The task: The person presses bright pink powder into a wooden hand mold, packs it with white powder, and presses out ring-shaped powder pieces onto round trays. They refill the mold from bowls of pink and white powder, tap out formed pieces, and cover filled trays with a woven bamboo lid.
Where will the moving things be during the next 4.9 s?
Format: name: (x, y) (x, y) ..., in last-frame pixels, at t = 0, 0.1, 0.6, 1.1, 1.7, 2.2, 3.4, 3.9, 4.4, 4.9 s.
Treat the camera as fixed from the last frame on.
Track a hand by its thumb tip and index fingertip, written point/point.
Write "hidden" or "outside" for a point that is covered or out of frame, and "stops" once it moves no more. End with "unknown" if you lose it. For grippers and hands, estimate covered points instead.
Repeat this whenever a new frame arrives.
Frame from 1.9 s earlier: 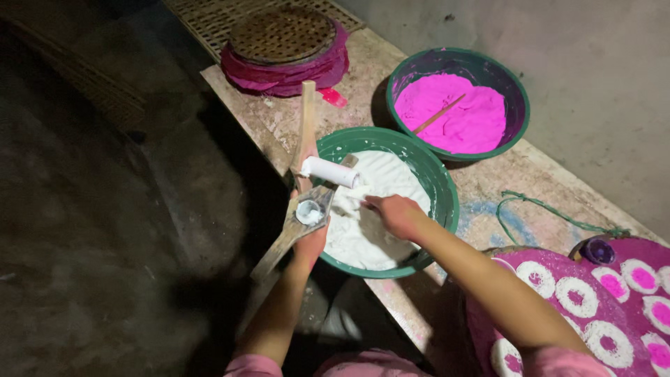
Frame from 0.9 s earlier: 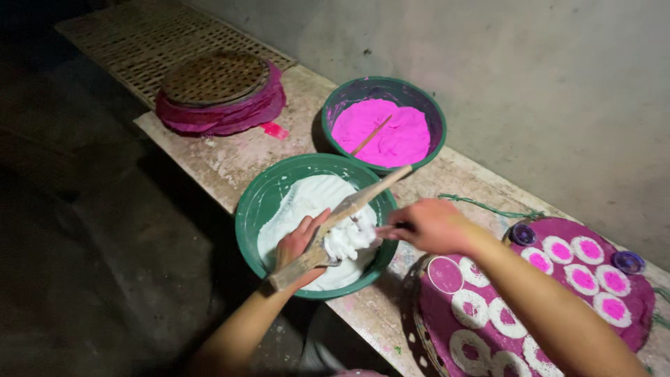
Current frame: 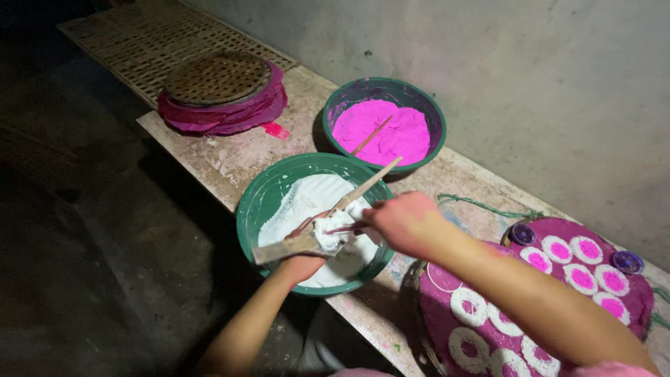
wooden dough press with white plunger and brass nozzle: (330, 227) (332, 224) (310, 207) (304, 203) (446, 260) outside outside (508, 359) (513, 325) (500, 323)
wooden spatula with white dough on its tip: (351, 227) (336, 240) (323, 210) (334, 228) (357, 244) stops
round woven tray with mauve liner and white dough rings: (492, 319) (492, 319) (492, 319) (492, 319) (492, 319) (492, 319) (503, 345) (517, 343) stops
left hand: (335, 239)/(332, 215) (343, 238)/(341, 212) (316, 218)/(299, 192) (319, 222)/(283, 178) (408, 310)/(435, 299) outside/(535, 349) (427, 315)/(423, 290) (423, 272)/(461, 264) (415, 246)/(429, 256) (419, 258)/(426, 264)
right hand: (372, 230)/(371, 224) (357, 244)/(352, 237) (348, 237)/(332, 211) (349, 242)/(340, 220) (513, 238)/(444, 199) outside outside outside (543, 349)/outside (530, 350)/outside

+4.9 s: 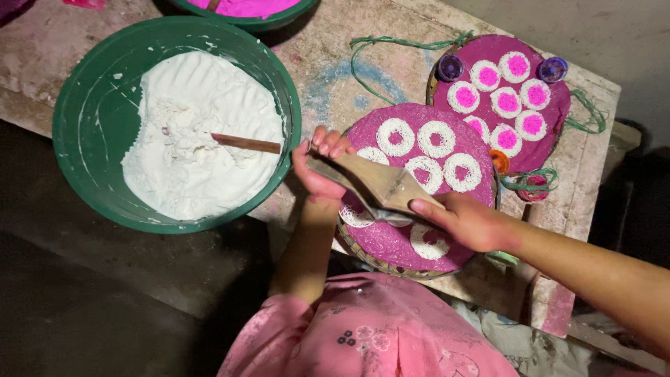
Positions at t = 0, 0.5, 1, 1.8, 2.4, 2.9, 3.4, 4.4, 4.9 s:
wooden dough press with white plunger and brass nozzle: (385, 191) (368, 183) (394, 170) (463, 108) (339, 56) stops
wooden dough press with pink-stained plunger: (526, 283) (526, 283) (526, 283) (526, 283) (526, 283) (526, 283) (571, 270) (497, 302) (477, 244)
thin white plastic ring: (356, 209) (356, 209) (356, 209) (348, 203) (298, 211) (331, 208) stops
left hand: (306, 143)/(315, 147) (282, 126)/(296, 134) (314, 129)/(333, 128) (366, 224)/(326, 186) (313, 224)/(277, 194) (319, 214)/(294, 186) (417, 219)/(421, 191) (443, 300)/(445, 283) (436, 264)/(438, 259)
right hand: (416, 204)/(420, 223) (393, 200)/(393, 206) (430, 189)/(436, 198) (483, 147)/(456, 151) (322, 73)/(357, 59) (482, 170)/(519, 141) (543, 295)/(572, 295) (653, 367)/(644, 343) (610, 206)/(625, 184)

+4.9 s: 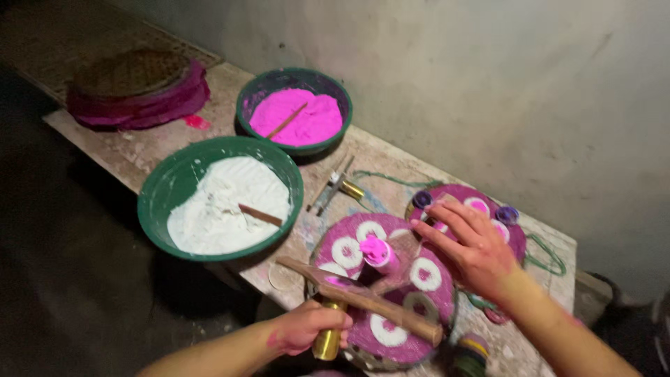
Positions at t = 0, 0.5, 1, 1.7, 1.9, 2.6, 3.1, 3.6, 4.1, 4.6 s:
wooden dough press with pink-stained plunger: (361, 285) (213, 169) (174, 146) (169, 141) (172, 134) (192, 119) (217, 94) (254, 142) (233, 120) (242, 132)
wooden spatula with pink dough on its tip: (287, 121) (287, 121) (287, 121) (298, 112) (286, 106) (264, 116) (274, 97) (260, 153) (251, 163) (274, 165)
left hand: (347, 320)/(354, 322) (222, 188)/(204, 162) (179, 160)/(159, 134) (175, 150)/(162, 134) (183, 141)/(165, 122) (194, 127)/(190, 100) (219, 99)/(209, 70) (247, 151)/(252, 133) (236, 134)/(230, 108) (238, 150)/(231, 117)
right hand: (429, 254)/(419, 229) (217, 178)/(214, 161) (230, 114)/(226, 109) (288, 122)/(294, 124) (281, 108)/(279, 103) (254, 111)/(252, 109) (284, 97)/(275, 96) (267, 146)/(256, 134) (253, 179)/(245, 155) (279, 173)/(274, 161)

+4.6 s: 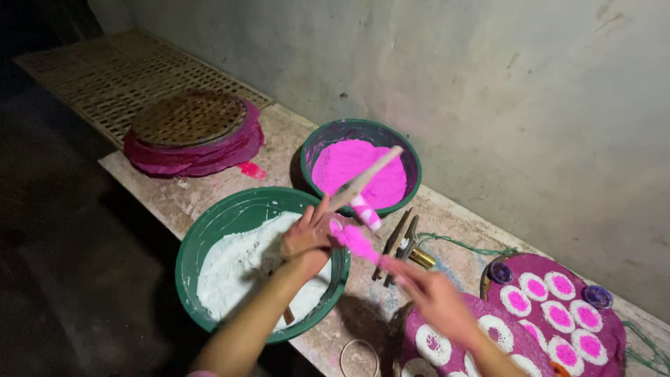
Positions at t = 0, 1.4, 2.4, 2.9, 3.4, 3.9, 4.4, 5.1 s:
wooden dough press with pink-stained plunger: (339, 218) (307, 182) (435, 337) outside outside outside (490, 366) (480, 336)
wooden spatula with pink dough on its tip: (372, 254) (324, 227) (334, 187) stops
left hand: (336, 239)/(334, 206) (305, 194)/(296, 160) (418, 360)/(432, 343) outside/(512, 371) (429, 292)/(452, 305) (417, 295)/(430, 308) (448, 276)/(464, 277) (451, 255)/(464, 263)
right hand: (397, 281)/(385, 261) (326, 236)/(326, 219) outside/(494, 329) outside outside outside outside (502, 375)/outside

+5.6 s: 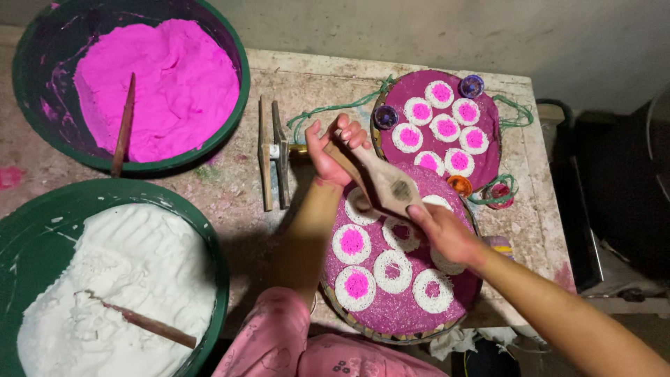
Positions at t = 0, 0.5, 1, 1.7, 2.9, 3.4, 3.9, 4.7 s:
wooden dough press with pink-stained plunger: (387, 188) (413, 188) (428, 176) (440, 214) (424, 269) (459, 296) (465, 292) (482, 250)
left hand: (317, 123)/(338, 131) (350, 110)/(367, 113) (374, 110)/(387, 118) (383, 149)/(393, 155) (366, 190)/(377, 204) (408, 209)/(421, 225) (417, 205)/(426, 228) (430, 168)/(444, 191)
right hand: (411, 207)/(407, 216) (449, 203)/(425, 223) (453, 195)/(443, 201) (465, 237)/(459, 249) (448, 294)/(439, 286) (492, 320)/(471, 338) (492, 319)/(482, 322) (505, 276)/(500, 273)

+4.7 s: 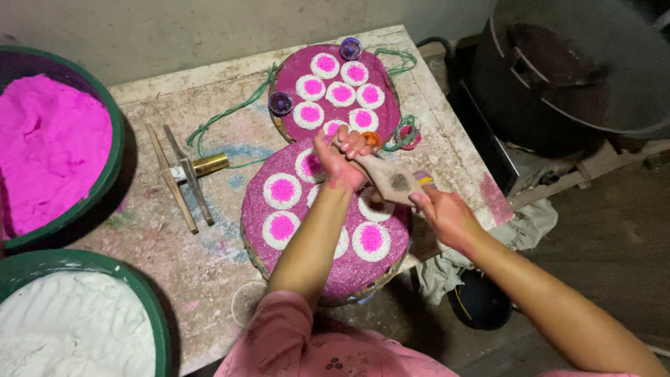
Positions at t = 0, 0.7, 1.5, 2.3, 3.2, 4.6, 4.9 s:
wooden dough press with pink-stained plunger: (390, 181) (403, 172) (282, 279) outside outside outside outside
wooden spatula with pink dough on its tip: outside outside outside outside (23, 133) (15, 220) outside
left hand: (322, 127)/(339, 142) (352, 155)/(372, 173) (319, 315)/(332, 311) outside outside (8, 259)/outside (19, 284)/(8, 270)
right hand: (413, 195)/(415, 195) (433, 188)/(433, 206) (350, 317)/(375, 259) (113, 368)/(141, 321) (33, 131)/(22, 123) (33, 207)/(40, 196) (35, 243)/outside

